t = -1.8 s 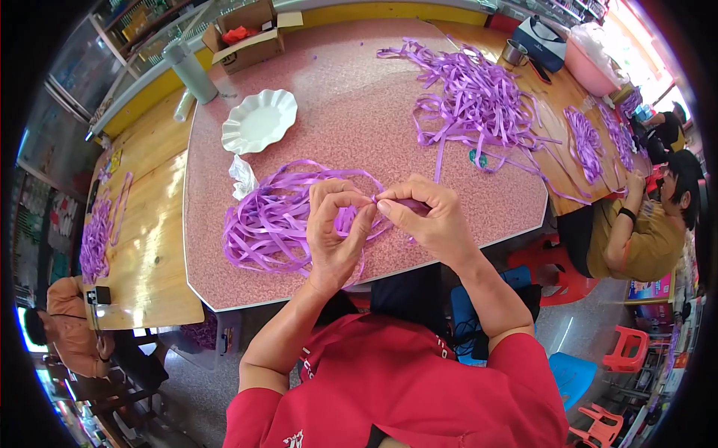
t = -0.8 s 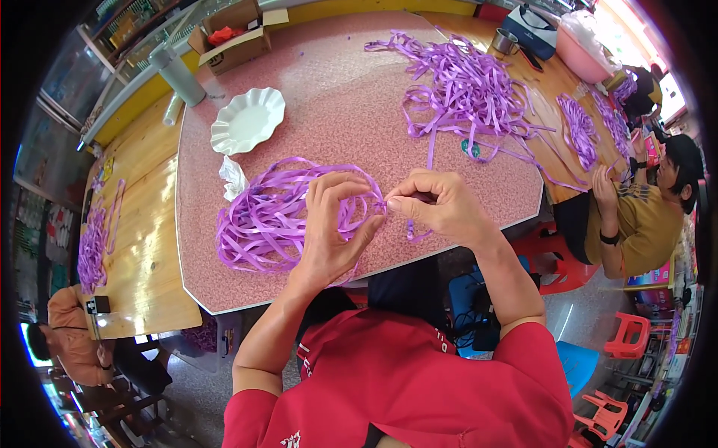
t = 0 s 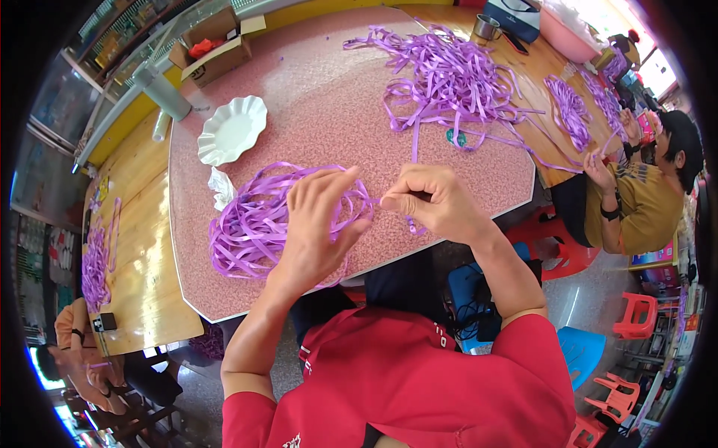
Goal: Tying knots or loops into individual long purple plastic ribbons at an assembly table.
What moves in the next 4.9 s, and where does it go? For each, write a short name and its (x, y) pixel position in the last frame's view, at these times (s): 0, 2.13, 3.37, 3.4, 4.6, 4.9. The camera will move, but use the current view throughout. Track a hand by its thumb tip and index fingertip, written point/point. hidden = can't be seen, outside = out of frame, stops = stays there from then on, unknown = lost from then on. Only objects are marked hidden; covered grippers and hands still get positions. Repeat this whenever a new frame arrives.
long purple ribbon: (415, 224) (408, 175) (437, 168) (438, 168) (444, 173) (440, 175)
left hand: (365, 216)/(353, 189) (327, 186)/(330, 193) (345, 164)/(346, 190) (346, 165)/(346, 191) (358, 200)/(358, 198) (361, 195)/(354, 190)
right hand: (386, 204)/(392, 205) (332, 185)/(321, 166) (359, 180)/(351, 172) (360, 181)/(352, 174) (366, 189)/(362, 196) (371, 184)/(364, 187)

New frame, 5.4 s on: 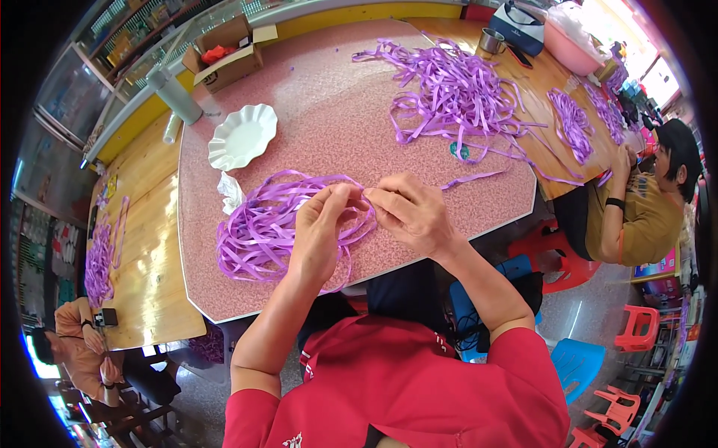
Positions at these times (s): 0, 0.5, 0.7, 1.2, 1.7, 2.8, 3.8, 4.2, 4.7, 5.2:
long purple ribbon: (448, 186) (450, 185) (451, 183) (448, 186) (446, 186) (448, 186) (456, 181) (431, 193) (407, 204) (407, 237)
left hand: (349, 191)/(359, 192) (362, 200)/(355, 196) (365, 204)/(358, 200) (359, 204)/(362, 196) (370, 206)/(360, 195) unknown
right hand: (378, 202)/(370, 193) (376, 200)/(375, 190) (376, 198)/(374, 194) (378, 190)/(373, 197) (378, 196)/(373, 197) (380, 207)/(375, 194) (393, 210)/(392, 205) (379, 245)/(380, 243) (454, 186)/(454, 171) (399, 234)/(391, 235)

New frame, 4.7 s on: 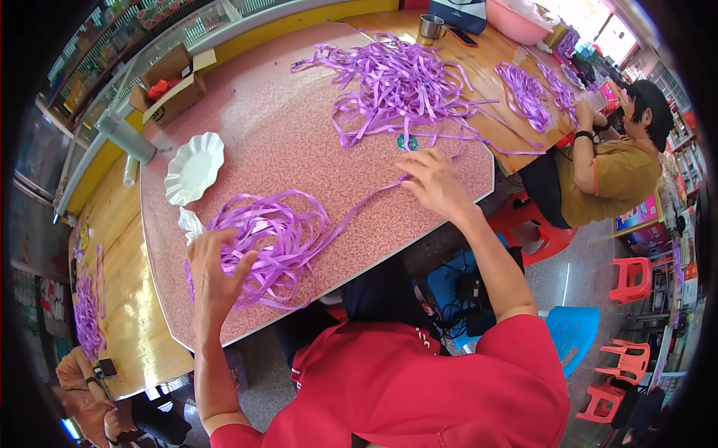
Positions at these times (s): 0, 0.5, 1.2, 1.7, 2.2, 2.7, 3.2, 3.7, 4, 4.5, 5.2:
long purple ribbon: (361, 207) (359, 244) (313, 217) (330, 200) (303, 203) (310, 195) (317, 200) (310, 206) (304, 219) (327, 216) (340, 255)
left hand: (249, 254)/(236, 239) (349, 249)/(351, 214) (172, 272)/(174, 274) (161, 275)/(168, 289) (133, 270)/(142, 278) (155, 259)/(156, 247) (147, 270)/(145, 257) (149, 270)/(146, 261) (155, 283)/(154, 279) (153, 291)/(154, 289) (314, 235)/(326, 229)
right hand: (406, 180)/(403, 165) (350, 242)/(345, 243) (447, 178)/(443, 179) (457, 154)/(451, 152) (469, 156)/(456, 144) (486, 150)/(476, 134) (480, 157)/(472, 146) (494, 160)/(487, 147) (495, 161)/(488, 145) (488, 158)/(481, 145) (355, 233)/(345, 222)

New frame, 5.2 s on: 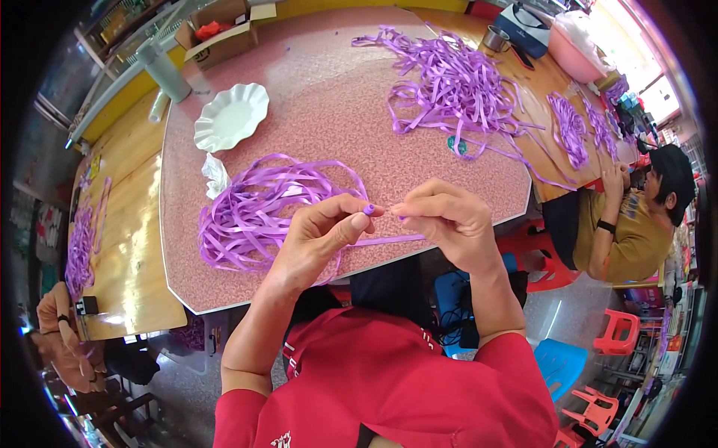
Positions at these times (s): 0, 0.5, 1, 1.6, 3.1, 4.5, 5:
long purple ribbon: (387, 240) (382, 241) (377, 242) (379, 240) (359, 240) (369, 220) (377, 238)
left hand: (365, 213)/(376, 209) (367, 229)/(369, 216) (368, 229)/(365, 217) (365, 231)/(366, 220) (358, 241)/(356, 235) (353, 209)/(374, 228) (376, 238)/(375, 233)
right hand: (408, 222)/(403, 208) (387, 221)/(382, 211) (381, 222)/(375, 212) (386, 227)/(381, 219) (367, 246)/(366, 235) (377, 231)/(382, 220) (382, 244)/(387, 234)

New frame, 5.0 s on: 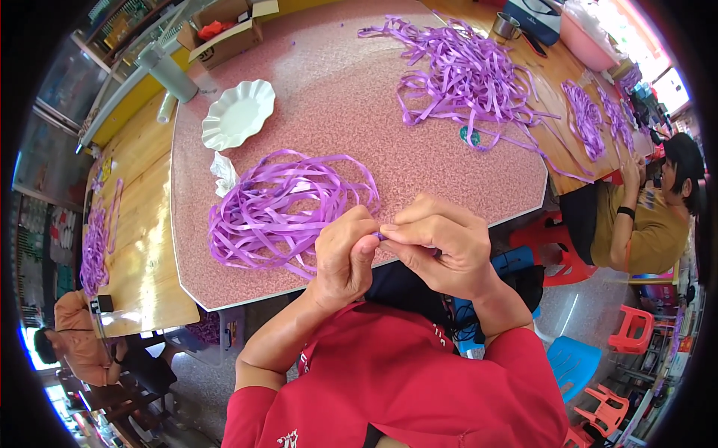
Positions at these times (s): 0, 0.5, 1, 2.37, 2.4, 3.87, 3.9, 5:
long purple ribbon: (381, 236) (382, 235) (376, 246) (367, 241) (367, 240) (374, 234) (374, 234) hidden
left hand: (381, 237)/(380, 231) (367, 231)/(382, 228) (372, 254)/(376, 238) (358, 238)/(372, 230) (357, 237)/(373, 230) (359, 216)/(367, 228) (357, 213)/(365, 228) (314, 204)/(307, 176)
right hand: (387, 242)/(391, 233) (383, 245)/(380, 230) (385, 250)/(379, 233) (372, 239)/(369, 229) (372, 236)/(369, 227) (374, 223)/(371, 216) (372, 220)/(370, 214) (505, 82)/(496, 82)

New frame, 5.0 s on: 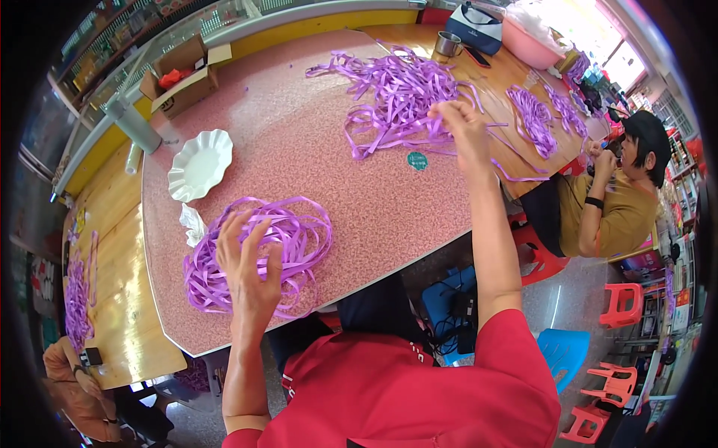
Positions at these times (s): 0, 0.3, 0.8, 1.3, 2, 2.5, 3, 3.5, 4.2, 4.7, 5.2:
long purple ribbon: (440, 121) (381, 188) (380, 182) (369, 232) (394, 217) (399, 219) (397, 219) (400, 228) (401, 234) (411, 229) (415, 227)
left hand: (276, 248)/(266, 222) (340, 242)/(341, 211) (281, 254)/(292, 246) (341, 247)/(347, 245) (305, 233)/(311, 235) (205, 174)/(189, 171) (290, 205)/(299, 217) (294, 227)/(303, 238) (292, 236)/(300, 245) (300, 249)/(297, 245) (302, 236)/(310, 244)
right hand: (444, 103)/(436, 104) (380, 216)/(376, 214) (424, 178)/(427, 183) (383, 229)/(383, 224) (314, 244)/(300, 224) (313, 205)/(315, 201) (310, 209)/(309, 204) (310, 241)/(305, 231) (311, 244)/(303, 237) (314, 244)/(307, 233) (321, 241)/(317, 232)

